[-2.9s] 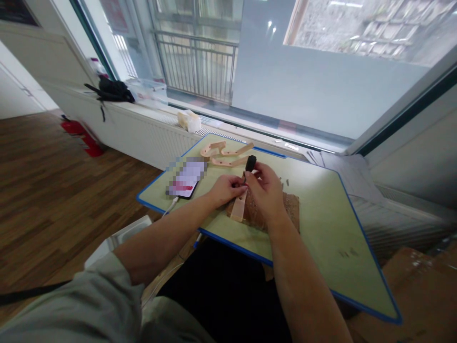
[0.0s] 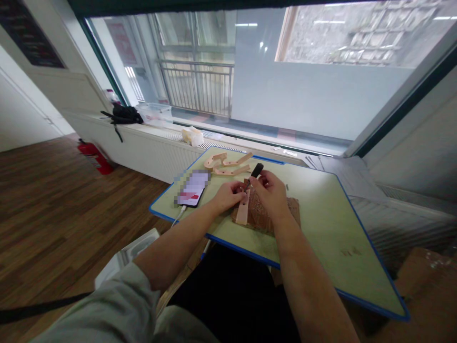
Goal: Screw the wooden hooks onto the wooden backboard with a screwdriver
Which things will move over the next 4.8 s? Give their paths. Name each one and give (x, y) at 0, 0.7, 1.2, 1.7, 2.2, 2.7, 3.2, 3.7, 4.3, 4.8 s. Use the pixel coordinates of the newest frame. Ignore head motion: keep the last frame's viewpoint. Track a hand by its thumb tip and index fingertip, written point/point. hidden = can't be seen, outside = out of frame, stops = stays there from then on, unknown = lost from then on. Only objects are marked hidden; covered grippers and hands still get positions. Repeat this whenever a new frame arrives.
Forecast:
right hand: (252, 178)/(253, 176) (254, 177)/(252, 169) (254, 177)/(253, 171) (254, 177)/(252, 171) (252, 178)/(254, 173) (250, 179)/(253, 173) (256, 175)/(259, 171) (252, 177)/(255, 172) (248, 174)/(249, 160) (256, 168)/(249, 161)

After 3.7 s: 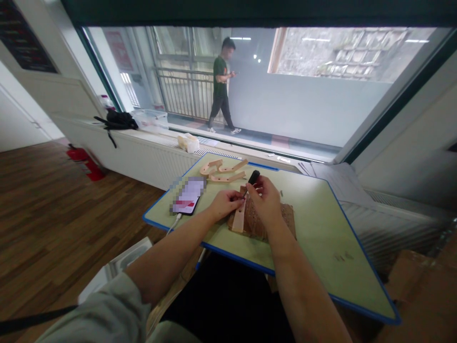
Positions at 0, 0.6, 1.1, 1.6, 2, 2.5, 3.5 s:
right hand: (248, 184)/(250, 179) (243, 181)/(244, 167) (251, 175)/(245, 168) (243, 173)/(248, 174) (244, 172)/(255, 180) (242, 168)/(254, 171) (249, 174)/(249, 175)

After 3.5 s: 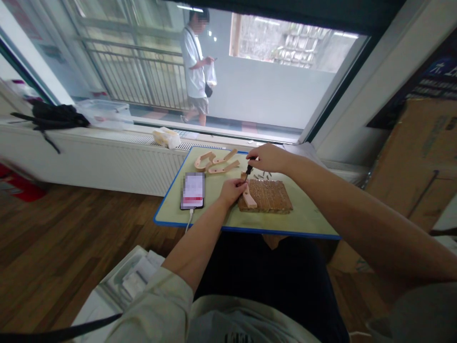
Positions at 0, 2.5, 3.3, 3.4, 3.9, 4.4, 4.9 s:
black-handled screwdriver: (249, 170) (233, 180) (249, 168) stops
right hand: (250, 161)/(248, 163) (232, 184)/(226, 179) (246, 168)/(245, 165) (245, 168)/(246, 165) (247, 169)/(244, 164) (244, 172)/(247, 168) (245, 171)/(245, 170)

